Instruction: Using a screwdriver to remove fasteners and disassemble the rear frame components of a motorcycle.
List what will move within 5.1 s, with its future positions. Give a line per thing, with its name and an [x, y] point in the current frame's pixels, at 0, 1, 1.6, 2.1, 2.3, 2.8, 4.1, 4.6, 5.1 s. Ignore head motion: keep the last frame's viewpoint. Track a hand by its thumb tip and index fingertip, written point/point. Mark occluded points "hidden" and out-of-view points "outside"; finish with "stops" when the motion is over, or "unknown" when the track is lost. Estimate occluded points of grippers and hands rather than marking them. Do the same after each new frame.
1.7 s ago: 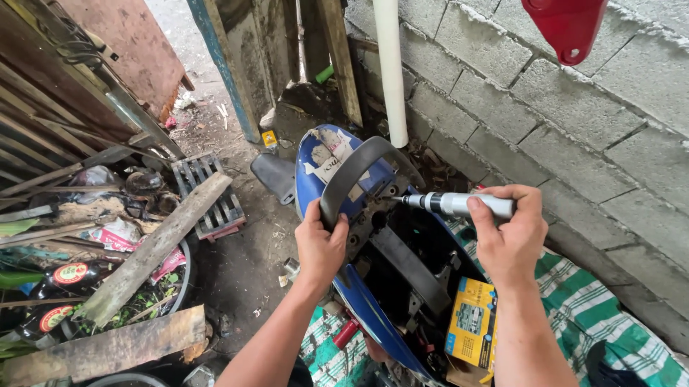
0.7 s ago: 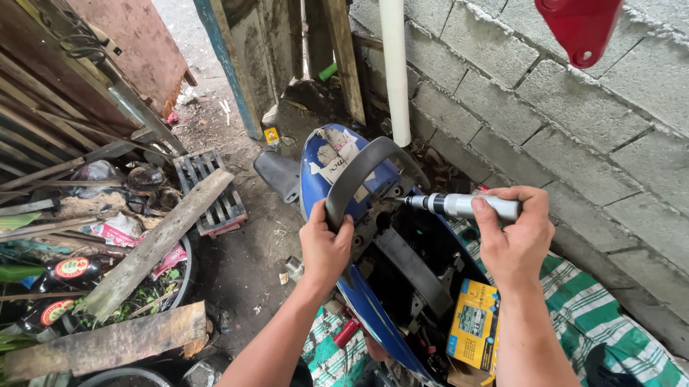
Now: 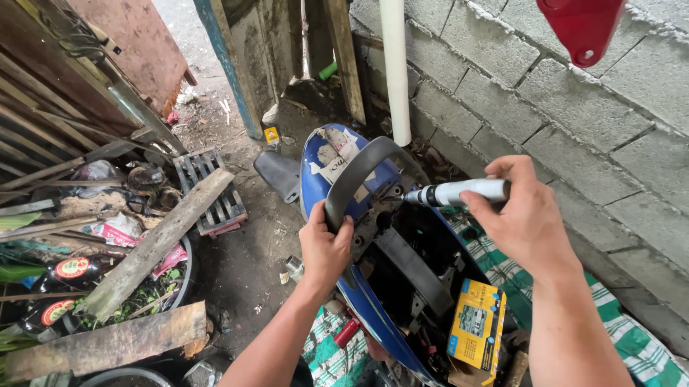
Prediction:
right hand: [468, 198]/[491, 174] [458, 205]/[484, 170] [442, 189]/[478, 176] [453, 179]/[490, 177] [462, 197]/[485, 167] [454, 185]/[491, 163] [459, 206]/[478, 165] [454, 216]/[474, 176] [467, 185]/[502, 168]

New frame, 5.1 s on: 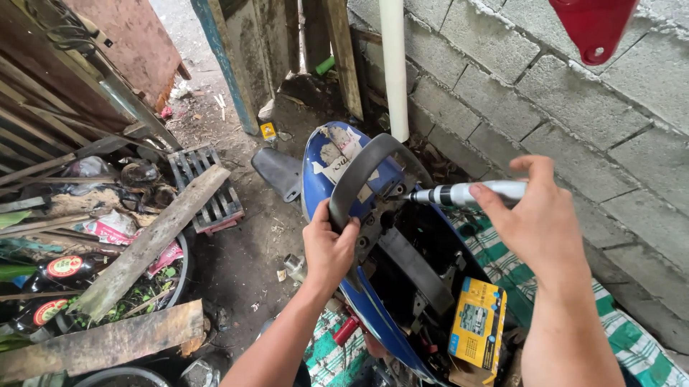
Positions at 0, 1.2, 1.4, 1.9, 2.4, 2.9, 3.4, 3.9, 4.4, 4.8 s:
right hand: [474, 187]/[509, 170] [471, 196]/[502, 167] [459, 188]/[502, 170] [453, 179]/[500, 170] [470, 178]/[508, 178] [471, 184]/[493, 171] [480, 200]/[494, 160] [469, 208]/[493, 162] [469, 199]/[491, 158] [482, 196]/[499, 180]

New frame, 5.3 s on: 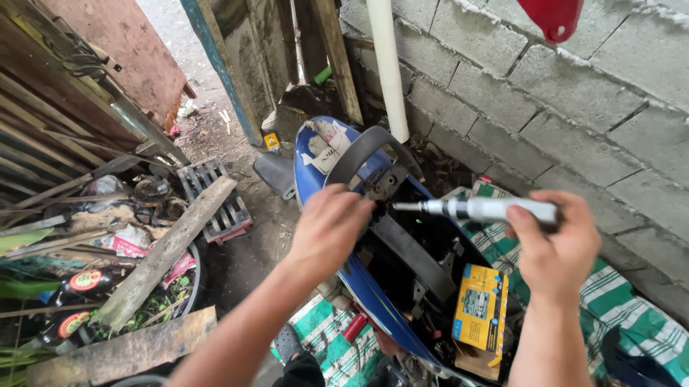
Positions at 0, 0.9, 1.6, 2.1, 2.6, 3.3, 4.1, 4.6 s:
silver impact screwdriver: [474, 209] outside outside [542, 374] [519, 330] [508, 338] [515, 318] [515, 318]
left hand: [371, 215]/[369, 207] [351, 215]/[347, 215] [332, 208]/[336, 211] [332, 212]/[336, 212] [340, 213]/[344, 213] [347, 220]/[344, 217] [367, 219]/[361, 220] [391, 226]/[392, 216]
right hand: [516, 206]/[531, 195] outside outside outside [505, 363]/[517, 356] [491, 364]/[507, 360] [517, 310]/[522, 317] [440, 256]/[441, 247]

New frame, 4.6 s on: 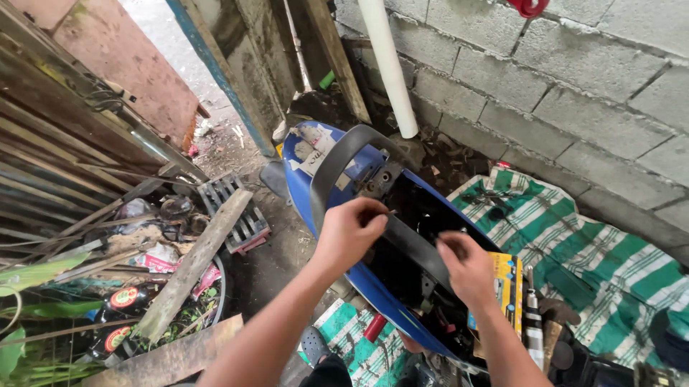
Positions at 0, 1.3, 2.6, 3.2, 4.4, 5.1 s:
small metal bolt: hidden [389, 274] [385, 276] [385, 286] [385, 288] [419, 275]
left hand: [384, 220]/[386, 211] [385, 279]/[395, 274] [379, 280]/[389, 274] [379, 288]/[389, 282] [379, 289]/[388, 284] [416, 278]/[422, 271]
right hand: [441, 247]/[442, 237] [377, 195]/[379, 187] [383, 197]/[376, 185] [376, 193]/[380, 186] [381, 192]/[385, 187] [454, 262]/[451, 254]

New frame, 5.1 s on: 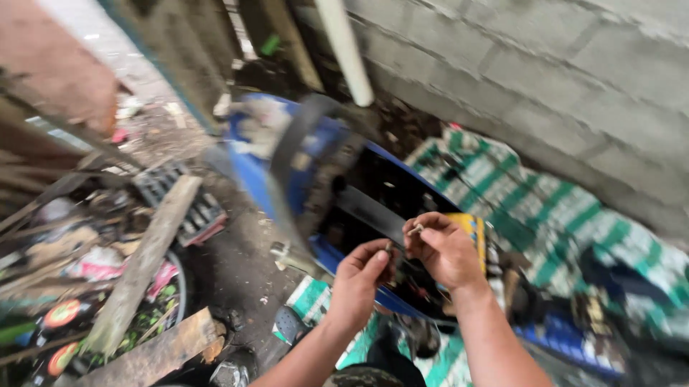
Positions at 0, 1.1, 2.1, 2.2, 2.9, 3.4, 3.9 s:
dark grey motorcycle grab rail: [293, 140] [293, 140] [293, 140] [293, 140] [293, 140] [293, 140] [274, 139]
blue motorcycle tail fairing with torn stickers: [265, 138] [265, 138] [265, 138] [265, 138] [265, 138] [265, 138] [250, 133]
small metal bolt: [388, 249] [487, 340] hidden hidden hidden hidden hidden
small metal bolt: [415, 230] [503, 349] hidden hidden hidden hidden hidden
left hand: [385, 252]/[390, 245] [492, 349]/[489, 338] [471, 341]/[468, 361] [489, 324]/[494, 352] [503, 318]/[479, 262] [319, 252]/[275, 238] [309, 239]/[281, 231]
right hand: [421, 232]/[417, 225] [514, 342]/[503, 333] outside [530, 383]/[562, 361] [493, 272]/[442, 255] [372, 146]/[379, 116] [357, 123]/[353, 111]

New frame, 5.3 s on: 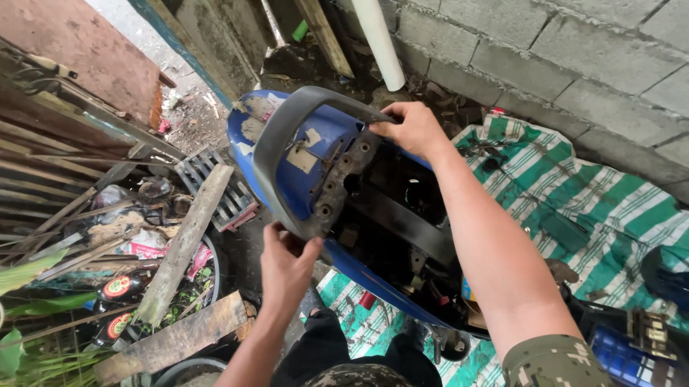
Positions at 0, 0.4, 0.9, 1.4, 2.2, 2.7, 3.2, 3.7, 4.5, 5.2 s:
dark grey motorcycle grab rail: [279, 127] [283, 127] [277, 129] [277, 129] [272, 131] [286, 132] [285, 131] [287, 132] [289, 137] [289, 137]
left hand: [319, 239]/[293, 225] [333, 241]/[303, 228] [321, 244]/[297, 228] [319, 233]/[287, 230] [308, 239]/[285, 232] [324, 237]/[295, 232] [324, 234]/[296, 230] [323, 238]/[297, 229] [260, 126]/[237, 119] [247, 123]/[230, 116]
right hand: [371, 127]/[378, 116] [373, 122]/[376, 115] [370, 129]/[385, 136] [374, 126]/[385, 137] [379, 127]/[383, 133] [335, 168]/[340, 162] [334, 164]/[338, 170] [335, 165]/[341, 168] [353, 289]/[362, 268] [380, 237]/[387, 194]

